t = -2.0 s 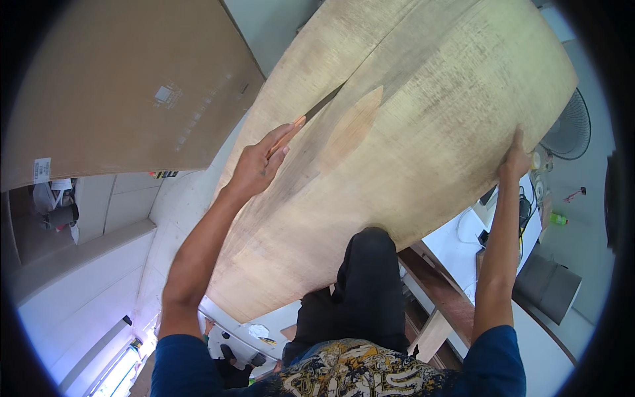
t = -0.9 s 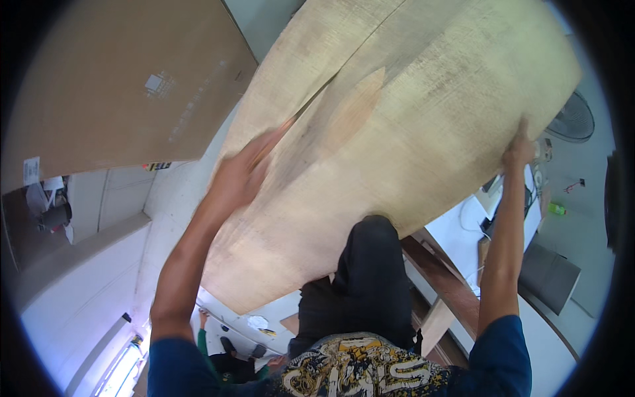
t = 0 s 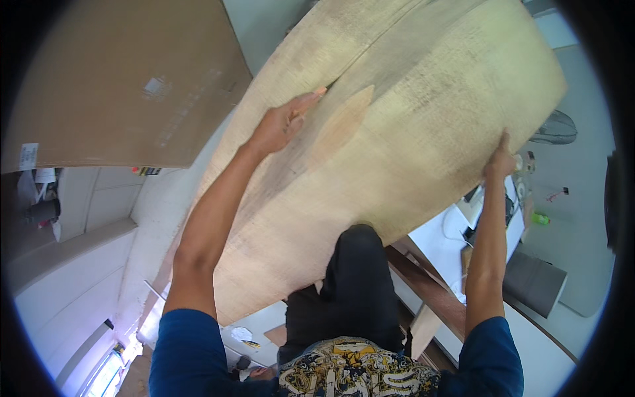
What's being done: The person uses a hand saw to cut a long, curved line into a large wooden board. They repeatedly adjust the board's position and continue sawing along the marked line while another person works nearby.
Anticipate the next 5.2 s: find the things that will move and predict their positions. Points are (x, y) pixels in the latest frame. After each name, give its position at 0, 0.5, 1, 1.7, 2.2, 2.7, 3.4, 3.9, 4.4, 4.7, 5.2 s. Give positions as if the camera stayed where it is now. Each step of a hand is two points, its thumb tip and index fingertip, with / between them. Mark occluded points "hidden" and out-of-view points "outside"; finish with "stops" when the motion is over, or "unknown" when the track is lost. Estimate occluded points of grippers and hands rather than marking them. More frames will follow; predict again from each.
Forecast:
orange-handled hand saw: (319, 94) (302, 106) (259, 152) (291, 123) (258, 160) (293, 119) (278, 136) (301, 112) (290, 118) (281, 134) (290, 115)
large plywood sheet: (372, 144) (359, 140) (373, 145) (363, 142) (367, 145) (368, 142) (369, 143) (367, 142) (358, 139) (365, 140) (360, 137)
left hand: (304, 121)/(317, 94) (282, 140)/(295, 112) (232, 192)/(249, 157) (265, 156)/(276, 127) (231, 202)/(241, 170) (269, 156)/(283, 124) (262, 176)/(271, 145) (283, 142)/(293, 115) (273, 153)/(283, 128) (263, 173)/(272, 141) (281, 144)/(286, 121)

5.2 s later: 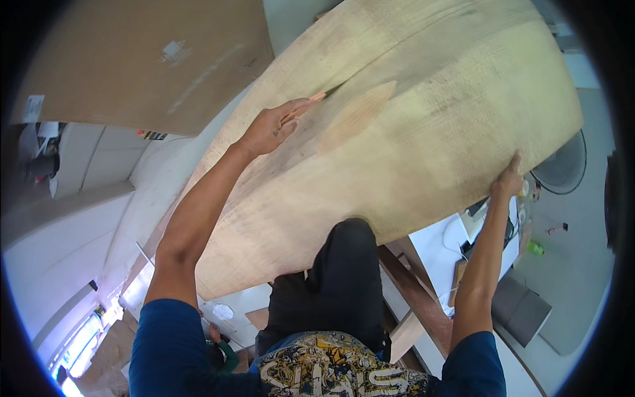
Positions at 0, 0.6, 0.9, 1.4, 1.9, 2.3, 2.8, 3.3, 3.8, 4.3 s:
orange-handled hand saw: (316, 98) (309, 107) (256, 151) (286, 123) (317, 101) (271, 137) (279, 137) (317, 108) (315, 101) (293, 133)
large plywood sheet: (377, 134) (378, 134) (383, 140) (380, 137) (379, 133) (391, 142) (379, 138) (378, 139) (371, 137) (385, 140)
left hand: (301, 125)/(310, 103) (282, 137)/(298, 114) (220, 188)/(242, 159) (253, 158)/(272, 128) (291, 131)/(308, 107) (237, 168)/(258, 141) (250, 173)/(264, 144) (288, 136)/(301, 109) (292, 129)/(304, 107) (252, 167)/(269, 145)

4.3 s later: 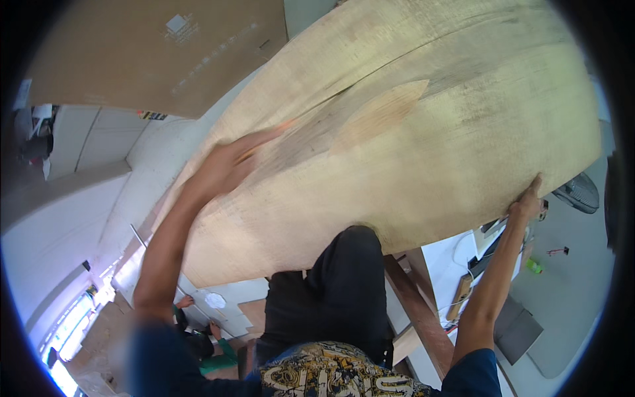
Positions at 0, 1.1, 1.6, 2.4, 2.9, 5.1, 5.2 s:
orange-handled hand saw: (293, 123) (306, 107) stops
large plywood sheet: (392, 136) (331, 163) (309, 169) (303, 167) (375, 142) (260, 73) (307, 77)
left hand: (243, 163)/(264, 137) (324, 257)/(309, 223) (328, 261)/(307, 223) (319, 254)/(308, 220) (316, 260)/(298, 223) (268, 286)/(242, 252) (271, 282)/(251, 249)
right hand: (537, 171)/(527, 178) (533, 160)/(525, 173) (531, 155)/(525, 178) (503, 122)/(501, 138) (514, 153)/(510, 164) unknown

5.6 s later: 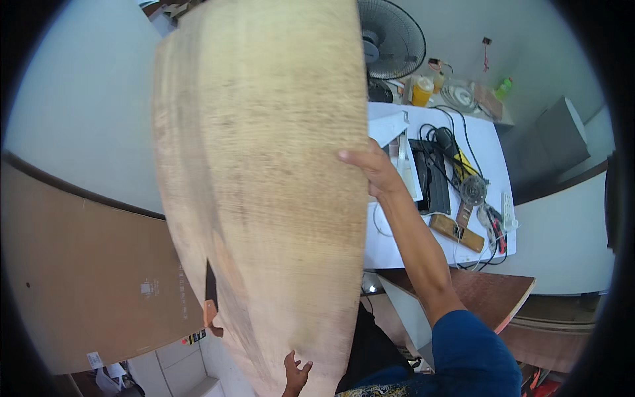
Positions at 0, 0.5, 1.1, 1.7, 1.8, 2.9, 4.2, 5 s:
orange-handled hand saw: (210, 300) (210, 300) (210, 300) (210, 300) (210, 300) (210, 300) (227, 331) (215, 335)
large plywood sheet: (263, 208) (310, 218) (319, 243) (312, 259) (312, 259) (302, 262) (303, 255) (279, 279)
left hand: (312, 362)/(294, 350) (334, 347)/(318, 335) (338, 333)/(324, 331) (333, 330)/(325, 328) (333, 329)/(325, 329) (281, 318)/(274, 313) (262, 305)/(251, 288) (248, 308)/(237, 294)
right hand: (342, 161)/(330, 141) (398, 165)/(391, 146) (386, 210)/(397, 191) (342, 258)/(339, 237) (342, 258)/(339, 237) (342, 257)/(340, 238) (394, 245)/(399, 221) (315, 242)/(318, 220)

